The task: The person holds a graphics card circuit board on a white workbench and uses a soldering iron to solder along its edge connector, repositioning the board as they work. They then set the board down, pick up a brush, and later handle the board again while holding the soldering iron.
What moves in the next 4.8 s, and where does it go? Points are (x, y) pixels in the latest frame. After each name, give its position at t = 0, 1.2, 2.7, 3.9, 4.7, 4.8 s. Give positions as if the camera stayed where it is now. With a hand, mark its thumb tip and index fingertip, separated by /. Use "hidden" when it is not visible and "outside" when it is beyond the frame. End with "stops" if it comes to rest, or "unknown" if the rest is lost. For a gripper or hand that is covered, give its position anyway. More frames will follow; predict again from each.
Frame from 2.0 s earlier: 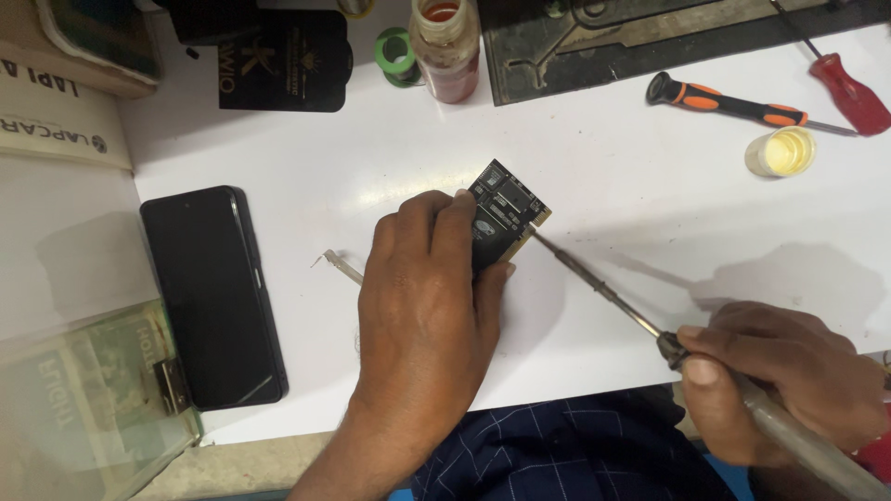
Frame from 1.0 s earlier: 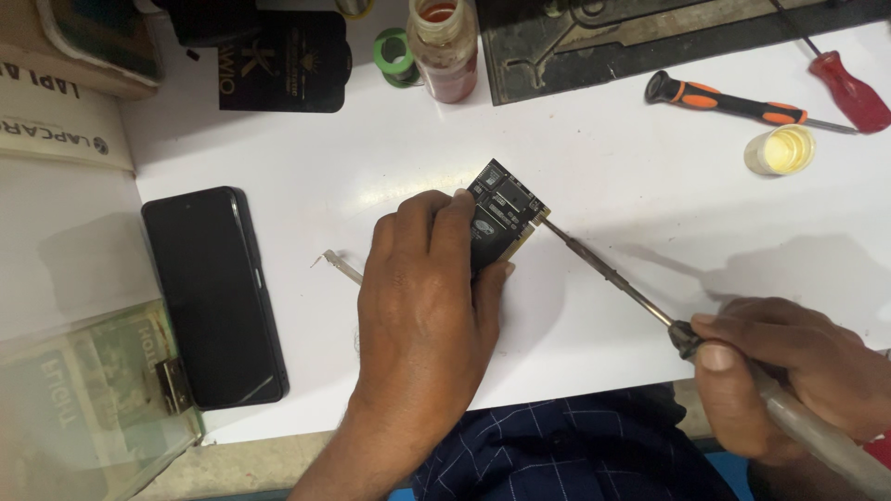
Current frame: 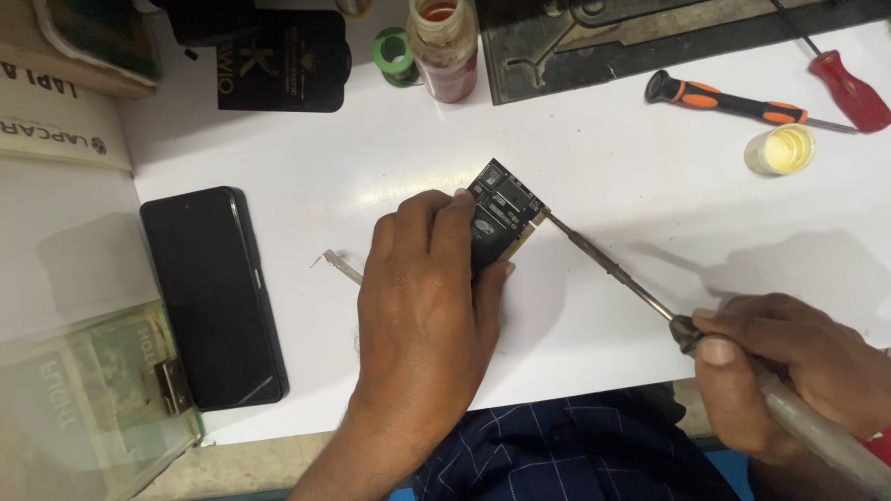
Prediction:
graphics card circuit board: (493, 223) (492, 222) (511, 208) (490, 193) (503, 192) (501, 196)
grey soldering iron: (685, 331) (688, 335) (691, 336) (706, 299) (684, 321) (687, 324)
left hand: (499, 270)/(461, 200) (500, 271)/(462, 202) (523, 261)/(471, 167) (494, 245)/(450, 207) (491, 243)/(475, 157) (491, 246)/(474, 159)
right hand: (708, 335)/(719, 318) (710, 336)/(721, 325) (720, 327)/(725, 314) (739, 299)/(745, 285) (696, 327)/(711, 313) (703, 322)/(716, 310)

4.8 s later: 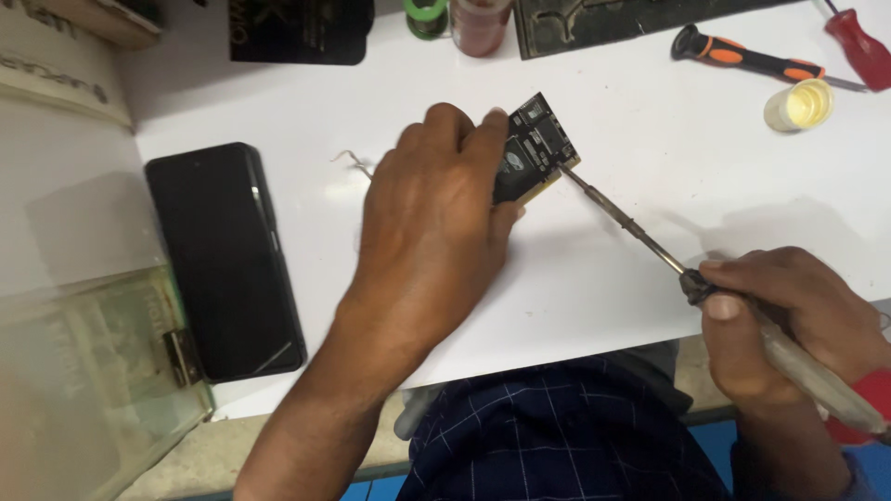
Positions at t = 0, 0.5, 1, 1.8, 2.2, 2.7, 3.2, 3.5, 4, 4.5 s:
grey soldering iron: (696, 285) (686, 304) (686, 307) (673, 294) (675, 299) (673, 301) (676, 296) (675, 300) (675, 299) (689, 288)
right hand: (713, 282)/(723, 271) (701, 306)/(711, 293) (698, 302)/(707, 290) (692, 293)/(703, 282) (692, 302)/(706, 290) (691, 295)/(700, 283) (691, 296)/(700, 288) (697, 293)/(703, 281) (693, 296)/(698, 284) (717, 290)/(720, 282)

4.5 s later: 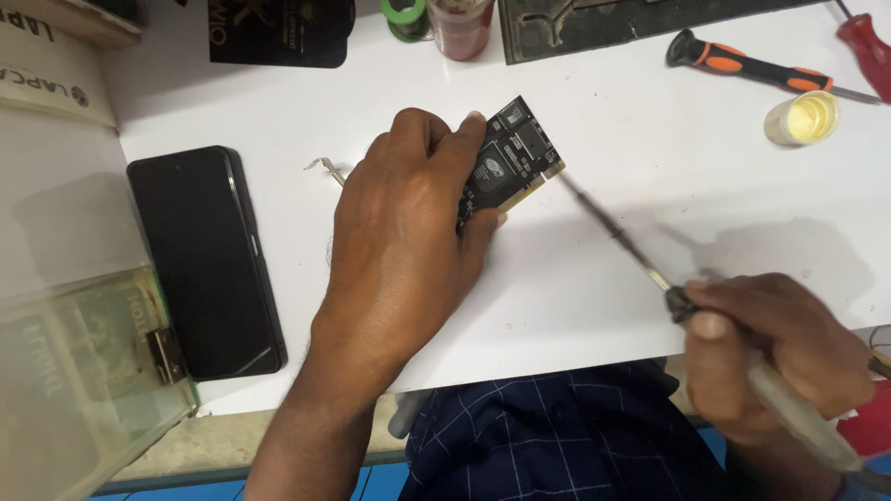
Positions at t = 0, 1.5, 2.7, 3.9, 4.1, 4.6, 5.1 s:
graphics card circuit board: (496, 166) (495, 169) (442, 189) stops
grey soldering iron: (681, 302) outside (762, 156) (863, 125) (824, 139) (793, 143) (790, 137)
left hand: (487, 217)/(471, 121) (489, 224)/(476, 125) (607, 75)/outside (607, 80)/(625, 11) (604, 83)/(625, 13) (601, 80)/outside (605, 81)/outside
right hand: (709, 305)/(714, 297) outside (728, 167)/(787, 137) (847, 129)/(876, 148) (814, 147)/(833, 166) (784, 152)/(808, 161) (784, 149)/(814, 149)

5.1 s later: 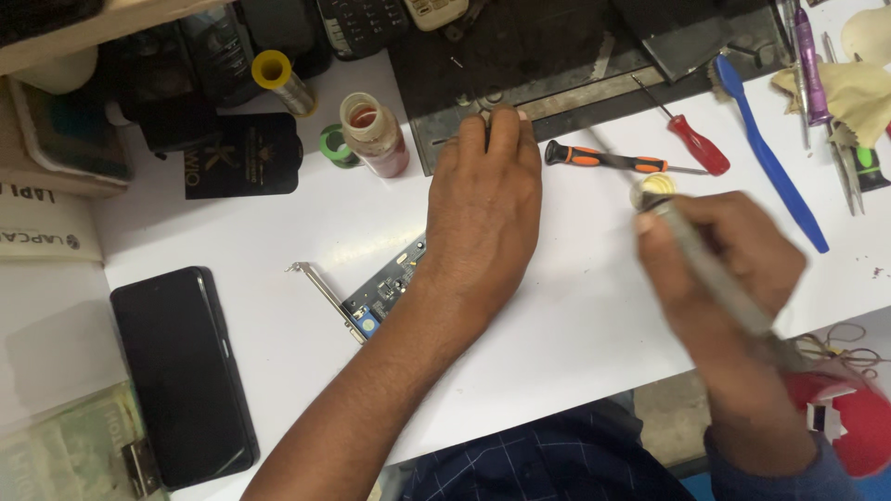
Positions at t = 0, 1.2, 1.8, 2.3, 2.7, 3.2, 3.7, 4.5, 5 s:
grey soldering iron: (657, 206) (659, 218) (682, 204) (669, 202) (677, 199) (652, 202) (699, 188) (619, 232) (655, 202)
right hand: (655, 215)/(677, 213) (639, 233)/(650, 203) (658, 215)/(689, 186) (673, 204)/(686, 202) (680, 195)/(693, 199) (655, 204)/(671, 201) (681, 196)/(709, 174) (604, 245)/(602, 215) (650, 209)/(674, 191)

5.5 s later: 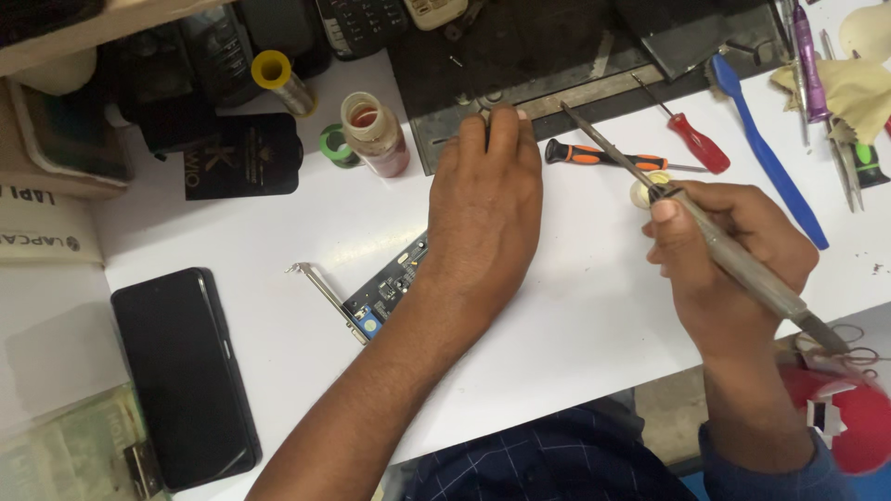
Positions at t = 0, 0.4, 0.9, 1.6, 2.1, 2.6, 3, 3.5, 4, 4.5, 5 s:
grey soldering iron: (668, 198) (645, 217) (630, 231) (748, 202) (653, 278) (639, 288) (642, 291) (698, 292) (590, 313) (614, 339) (586, 333)
blue toothbrush: (766, 153) (766, 153) (766, 153) (766, 153) (766, 153) (766, 153) (766, 153) (766, 153) (766, 153) (759, 140) (763, 231)
left hand: (511, 175)/(514, 115) (513, 175)/(515, 113) (513, 177)/(515, 116) (519, 209)/(516, 158) (648, 337)/(613, 273) (635, 317)/(619, 296) (637, 323)/(627, 285) (650, 347)/(635, 298) (598, 309)/(626, 294) (589, 316)/(639, 346) (578, 335)/(614, 347)
right hand: (665, 198)/(677, 199) (637, 229)/(651, 196) (618, 241)/(615, 212) (789, 194)/(733, 198) (698, 262)/(635, 297) (680, 263)/(625, 311) (677, 260)/(619, 310) (742, 314)/(714, 278) (612, 382)/(629, 339) (794, 199)/(825, 165) (770, 251)/(758, 247)

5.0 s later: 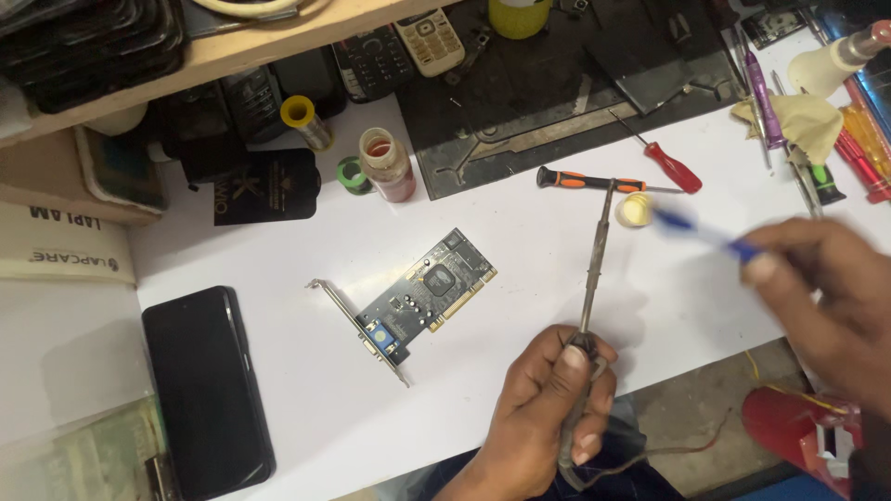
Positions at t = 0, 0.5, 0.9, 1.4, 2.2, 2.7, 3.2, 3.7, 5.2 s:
grey soldering iron: (582, 347) (588, 353) (584, 365) (594, 367) (600, 383) (604, 386) (600, 385) (600, 373) (675, 258)
blue toothbrush: (738, 248) (718, 259) (806, 143) (754, 230) (734, 219) (754, 199) (789, 179) (792, 158) hidden
left hand: (574, 347)/(610, 360) (577, 355)/(611, 365) (551, 348)/(605, 376) (596, 378)/(593, 374) (622, 403)/(588, 376) (627, 409)/(589, 381) (623, 404)/(590, 380) (593, 381)/(620, 377) (507, 379)/(457, 312)
right hand: (748, 267)/(738, 264) (744, 258)/(732, 243) (814, 180)/(808, 176) (795, 233)/(747, 260) (751, 244)/(755, 227) (772, 242)/(772, 220) (802, 210)/(811, 206) (802, 202)/(810, 192) (708, 291)/(693, 274)

